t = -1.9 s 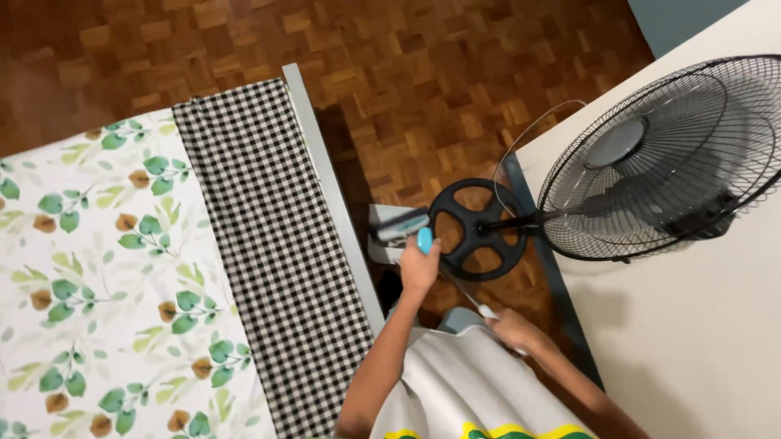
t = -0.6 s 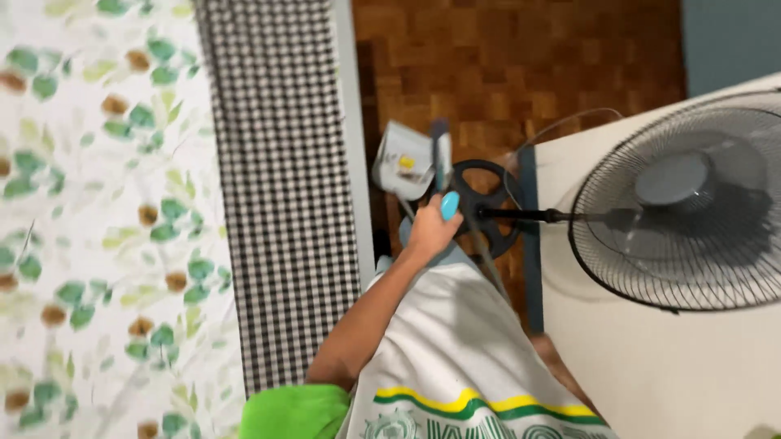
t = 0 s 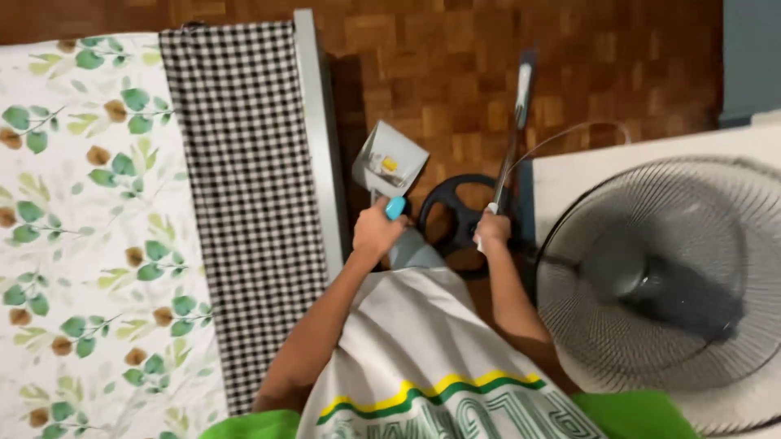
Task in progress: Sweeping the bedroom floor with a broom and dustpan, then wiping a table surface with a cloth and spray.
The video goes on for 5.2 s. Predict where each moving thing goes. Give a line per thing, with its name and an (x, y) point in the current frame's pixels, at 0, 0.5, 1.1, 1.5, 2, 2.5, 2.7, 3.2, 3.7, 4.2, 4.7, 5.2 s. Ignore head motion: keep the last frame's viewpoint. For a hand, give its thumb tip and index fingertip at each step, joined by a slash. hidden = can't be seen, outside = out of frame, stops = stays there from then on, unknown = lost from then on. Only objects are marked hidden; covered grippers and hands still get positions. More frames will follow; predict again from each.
long-handled broom: (511, 152) (474, 155) (384, 134) (368, 120) (431, 59) outside outside outside outside outside outside outside
grey dustpan with blue-tipped handle: (389, 162) (409, 123) (352, 97) (317, 67) outside outside outside outside outside outside outside outside
left hand: (405, 218)/(392, 205) (428, 147)/(413, 140) (422, 140)/(412, 134) (403, 135)/(396, 123) (414, 56)/(406, 50) outside outside outside outside outside outside outside
right hand: (489, 208)/(487, 217) (464, 212)/(474, 214) (430, 186)/(439, 199) (463, 172)/(467, 162) (535, 88)/(533, 86) (493, 68)/(498, 76) (463, 40)/(473, 51) outside/(441, 10) outside outside outside outside

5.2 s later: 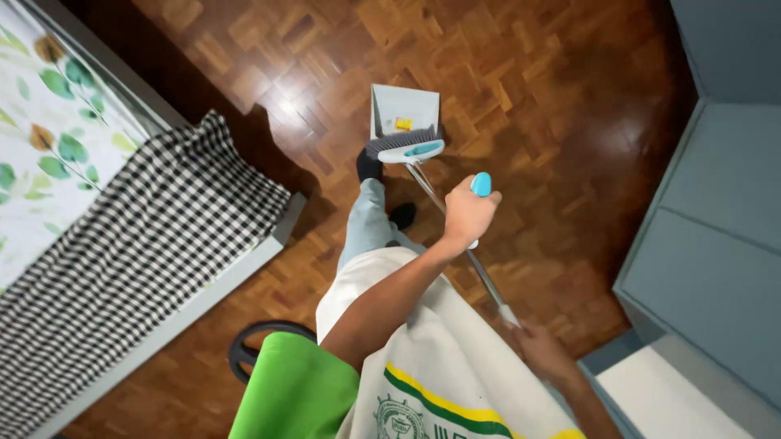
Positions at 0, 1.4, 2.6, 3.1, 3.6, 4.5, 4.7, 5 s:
long-handled broom: (442, 207) outside outside outside outside outside outside outside
grey dustpan with blue-tipped handle: (404, 121) outside outside outside outside outside outside outside
left hand: (490, 198)/(486, 197) outside outside outside outside outside outside outside
right hand: (510, 327)/(503, 332) outside outside outside outside outside outside outside

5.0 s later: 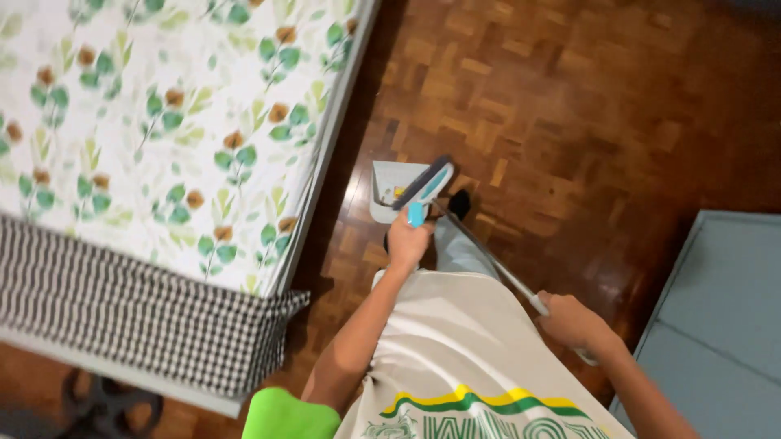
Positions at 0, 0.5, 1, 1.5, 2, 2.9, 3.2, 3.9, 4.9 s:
long-handled broom: (487, 251) (546, 195) (710, 160) outside outside outside outside outside outside
grey dustpan with blue-tipped handle: (397, 191) (440, 151) (518, 129) (600, 80) (652, 44) (728, 10) (734, 10) (740, 3) (740, 3)
left hand: (432, 227)/(419, 212) (497, 184)/(493, 176) (601, 122)/(593, 108) (691, 20)/(719, 8) outside outside outside outside outside
right hand: (543, 318)/(542, 306) (562, 268)/(556, 270) (646, 209)/(640, 215) (747, 96)/(742, 101) outside outside outside outside outside

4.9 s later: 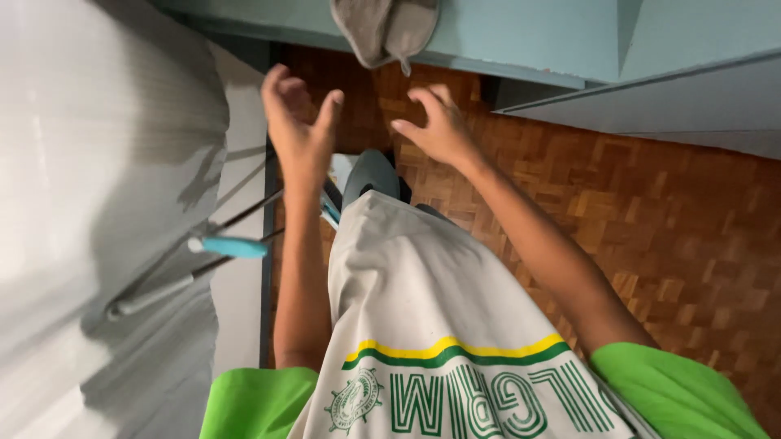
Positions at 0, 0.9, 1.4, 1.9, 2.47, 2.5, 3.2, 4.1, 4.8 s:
grey-brown cleaning cloth: (384, 27) outside outside outside outside (481, 3) outside outside outside
left hand: (338, 95)/(284, 67) outside outside outside outside outside outside outside outside
right hand: (398, 123)/(411, 95) outside outside outside outside outside outside outside outside

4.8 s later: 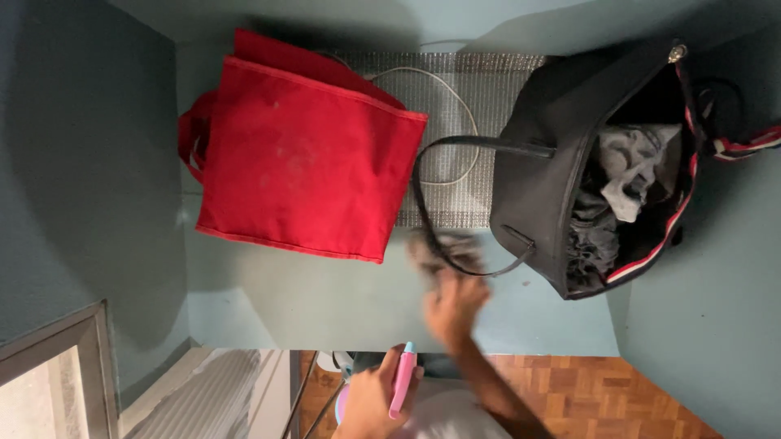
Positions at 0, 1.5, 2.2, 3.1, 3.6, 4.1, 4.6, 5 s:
grey-brown cleaning cloth: (444, 254) (457, 274) (449, 269) (449, 289) (469, 280) (440, 291) stops
pink spray bottle: (386, 390) (386, 389) (378, 386) (376, 384) (374, 383) (376, 380) (381, 365) (383, 339)
left hand: (416, 381)/(408, 354) (420, 375)/(408, 349) (413, 372)/(403, 348) (410, 373)/(402, 347) (407, 369)/(398, 345) (411, 365)/(402, 341) (416, 352)/(406, 326) (417, 325)/(407, 304)
right hand: (436, 296)/(441, 270) (450, 314)/(457, 292) (446, 306)/(454, 284) (441, 323)/(448, 305) (470, 309)/(477, 290) (444, 323)/(448, 299) (443, 321)/(449, 298) (443, 319)/(449, 292)

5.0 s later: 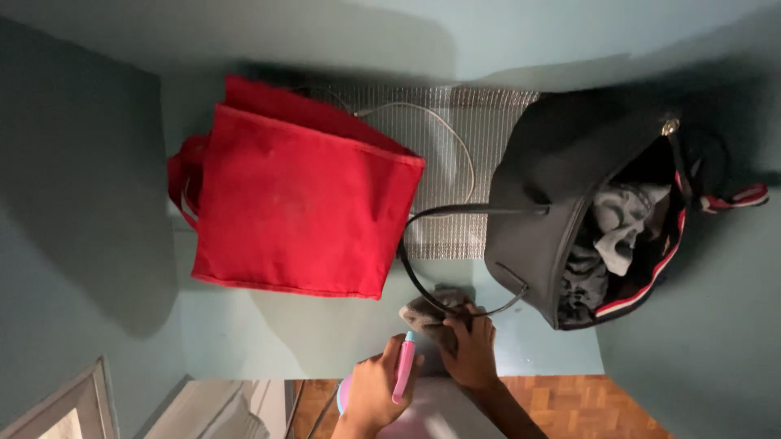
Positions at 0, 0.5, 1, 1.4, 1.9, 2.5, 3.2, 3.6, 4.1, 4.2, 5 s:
grey-brown cleaning cloth: (436, 313) (436, 316) (411, 309) (447, 289) (452, 293) (429, 302) (428, 301) (427, 301) (447, 286) (428, 303) (432, 334)
pink spray bottle: (384, 379) (380, 352) (375, 344) (369, 347) (371, 347) (372, 348) (373, 348) (373, 345) (365, 348) stops
left hand: (418, 364)/(407, 342) (413, 342)/(403, 317) (408, 330)/(398, 307) (403, 333)/(392, 310) (404, 335)/(394, 310) (404, 338)/(397, 313) (407, 336)/(398, 312) (408, 334)/(398, 307) (399, 336)/(387, 306) stops
right hand: (440, 344)/(445, 319) (441, 345)/(433, 318) (414, 334)/(408, 311) (464, 317)/(458, 292) (466, 327)/(463, 300) (448, 329)/(444, 307) (444, 332)/(441, 307) (443, 335)/(440, 310) (451, 323)/(450, 284) (439, 330)/(429, 291) (452, 342)/(450, 331)

